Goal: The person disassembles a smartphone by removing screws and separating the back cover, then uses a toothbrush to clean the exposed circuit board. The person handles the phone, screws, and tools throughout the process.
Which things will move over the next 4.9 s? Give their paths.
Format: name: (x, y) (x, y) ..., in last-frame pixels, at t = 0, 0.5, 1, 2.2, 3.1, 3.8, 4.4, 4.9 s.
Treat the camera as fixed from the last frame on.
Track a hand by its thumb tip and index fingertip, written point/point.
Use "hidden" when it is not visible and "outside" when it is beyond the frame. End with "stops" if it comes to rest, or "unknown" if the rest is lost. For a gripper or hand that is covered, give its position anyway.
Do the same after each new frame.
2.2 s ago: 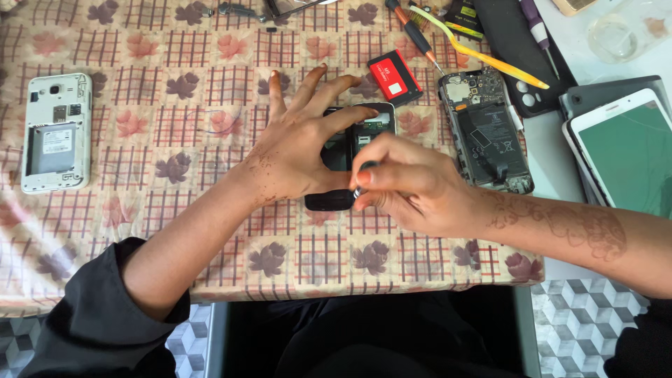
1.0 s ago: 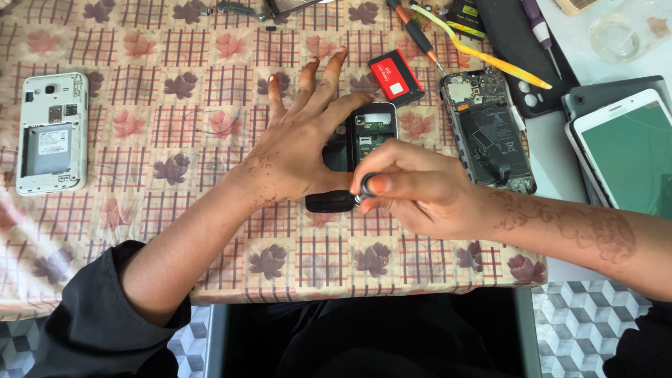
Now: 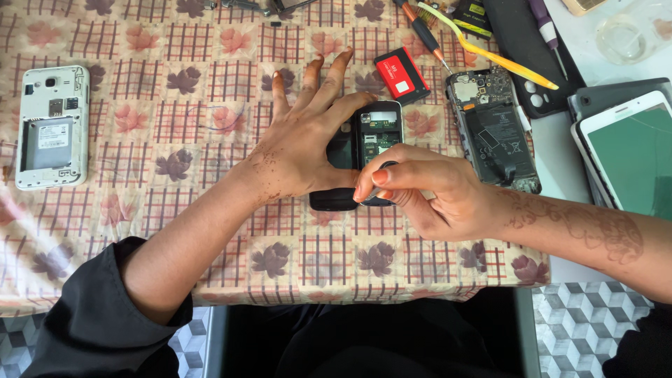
gray metal precision screwdriver: (380, 181) (383, 180) (400, 170) (403, 84) (351, 106) (365, 86) (366, 77) (359, 84)
small opened phone with green circuit board: (379, 153) (380, 153) (380, 154) (390, 182) (385, 185) (390, 177) stops
left hand: (362, 197)/(371, 98) (347, 184)/(367, 95) (355, 205)/(366, 190) (374, 202)/(357, 99) (367, 172)/(359, 96) (370, 160)/(360, 105) (370, 155)/(361, 104) (373, 161)/(361, 98)
right hand: (384, 192)/(368, 173) (388, 191)/(372, 174) (401, 180)/(403, 148) (397, 107)/(428, 49) (355, 139)/(331, 72) (350, 112)/(349, 44) (354, 108)/(360, 34) (356, 116)/(358, 51)

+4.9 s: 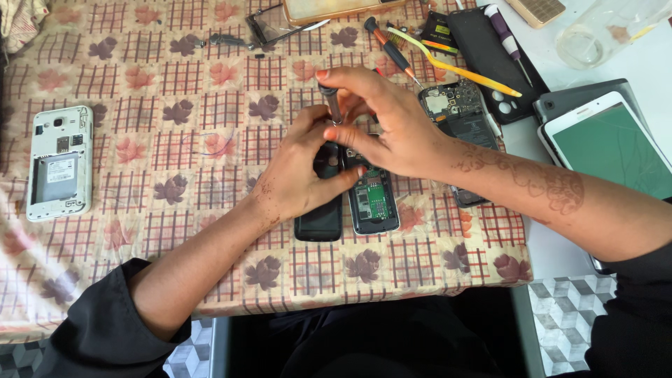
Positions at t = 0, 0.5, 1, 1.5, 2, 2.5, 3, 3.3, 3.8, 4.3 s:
gray metal precision screwdriver: (334, 108) (348, 97) (349, 93) (344, 106) (346, 99) (342, 99) (339, 100) (349, 87) (338, 105) (342, 106)
left hand: (357, 176)/(342, 121) (334, 244)/(338, 129) (339, 228)/(339, 131) (357, 192)/(339, 128) (353, 187)/(338, 134) (352, 186)/(338, 137) (354, 186)/(340, 131) (352, 187)/(337, 141) (353, 188)/(338, 133) (354, 188)/(334, 135)
right hand: (336, 136)/(329, 81) (343, 120)/(346, 60) (341, 114)/(353, 58) (332, 130)/(335, 75) (344, 109)/(342, 63) (338, 112)/(335, 61) (333, 128)/(338, 72) (345, 107)/(355, 51) (335, 132)/(336, 77) (348, 109)/(340, 72)

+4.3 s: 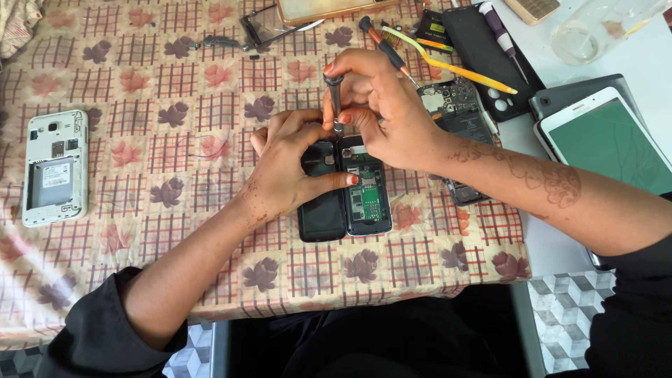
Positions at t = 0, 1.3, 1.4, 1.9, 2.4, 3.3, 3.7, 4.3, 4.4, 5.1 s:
gray metal precision screwdriver: (336, 104) (336, 91) (335, 91) (336, 92) (334, 109) (334, 94) (353, 73) (371, 75) (369, 76) (393, 91)
left hand: (350, 187)/(330, 134) (350, 186)/(333, 131) (350, 188)/(333, 130) (350, 189)/(332, 138) (349, 188)/(331, 134) (350, 190)/(333, 134) (349, 190)/(332, 148) (351, 190)/(335, 144) stops
right hand: (342, 108)/(333, 69) (332, 129)/(340, 63) (329, 127)/(338, 60) (336, 115)/(340, 55) (360, 114)/(336, 75) (351, 114)/(334, 65) (354, 95)/(357, 31) (369, 94)/(371, 22) (368, 96)/(368, 25) (390, 106)/(419, 58)

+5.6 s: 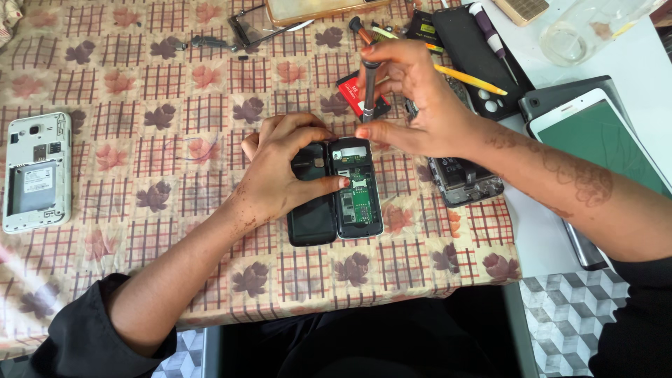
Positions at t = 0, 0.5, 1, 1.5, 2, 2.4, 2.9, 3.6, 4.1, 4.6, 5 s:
gray metal precision screwdriver: (370, 92) (371, 97) (362, 104) (367, 105) (372, 104) (368, 103) (365, 100) (370, 97) (374, 96) (396, 61) (368, 111)
left hand: (343, 189)/(330, 143) (343, 185)/(331, 135) (348, 175)/(349, 137) (340, 173)/(352, 134) (350, 161)/(347, 129) (341, 154)/(347, 140) (342, 154)/(345, 142) (346, 157)/(348, 142) (340, 163)/(341, 147) (340, 157)/(338, 146) (336, 147)/(341, 125)
right hand: (365, 131)/(373, 62) (372, 129)/(376, 76) (363, 125)/(364, 65) (364, 120)/(355, 70) (372, 134)/(370, 78) (360, 133)/(359, 76) (370, 114)/(361, 67) (375, 110)/(367, 61) (369, 123)/(375, 70) (386, 98)/(416, 15) (365, 132)/(356, 69)

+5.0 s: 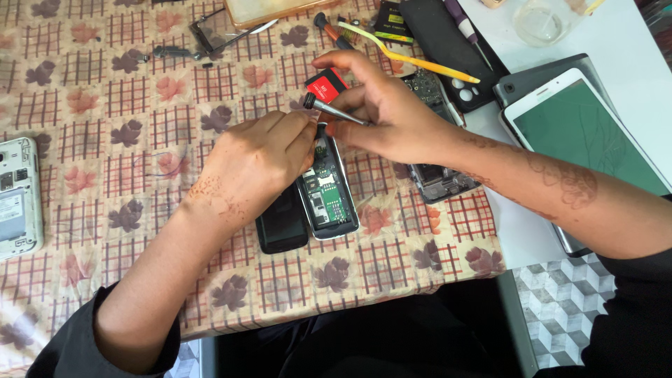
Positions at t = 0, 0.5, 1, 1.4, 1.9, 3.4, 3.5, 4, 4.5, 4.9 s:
gray metal precision screwdriver: (336, 111) (356, 90) (364, 52) (409, 97) (397, 129) (356, 128) (350, 133) (332, 108) (338, 104) (329, 108)
small opened phone with green circuit board: (327, 187) (331, 164) (329, 160) (328, 162) (329, 162) (317, 171) (320, 173) (332, 197) stops
left hand: (305, 152)/(307, 129) (302, 139)/(296, 116) (300, 129)/(295, 110) (297, 136)/(293, 114) (299, 145)/(295, 123) (314, 132)/(312, 115) (315, 135)/(314, 117) (331, 157)/(329, 145) (305, 164)/(313, 160) (304, 166)/(313, 157)
right hand: (335, 134)/(318, 69) (350, 116)/(364, 65) (364, 76)/(364, 23) (398, 92)/(434, 53) (398, 135)/(410, 94) (349, 130)/(352, 129) (349, 131)/(346, 137) (325, 138)/(323, 75) (339, 117)/(341, 72) (331, 138)/(331, 87)

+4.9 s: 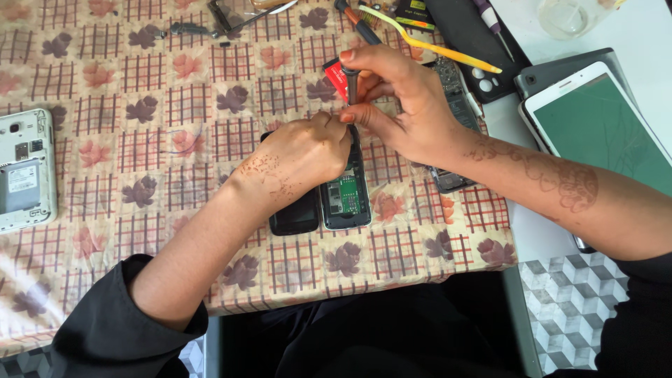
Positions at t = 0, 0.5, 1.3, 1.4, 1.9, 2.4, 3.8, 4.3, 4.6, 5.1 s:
gray metal precision screwdriver: (352, 88) (356, 87) (356, 87) (365, 79) (366, 178) (388, 220) (406, 57) hidden hidden hidden
small opened phone with green circuit board: (343, 180) (344, 182) (342, 164) (342, 164) (341, 167) (337, 167) (336, 167) (337, 166) (338, 167) (329, 165)
left hand: (318, 148)/(327, 140) (365, 194)/(341, 171) (341, 220)/(336, 203) (340, 219)/(334, 205) (325, 223)/(331, 201) (333, 216)/(335, 205) (338, 227)/(327, 207) (347, 226)/(333, 207) (344, 226)/(333, 204) (339, 223)/(334, 197)
right hand: (350, 120)/(356, 66) (357, 121)/(367, 61) (360, 106)/(362, 64) (366, 103)/(377, 48) (366, 200)/(380, 144) (374, 236)/(409, 220) (380, 72)/(391, 62) (429, 42)/(430, 27) (442, 47)/(445, 27) (462, 44)/(470, 16)

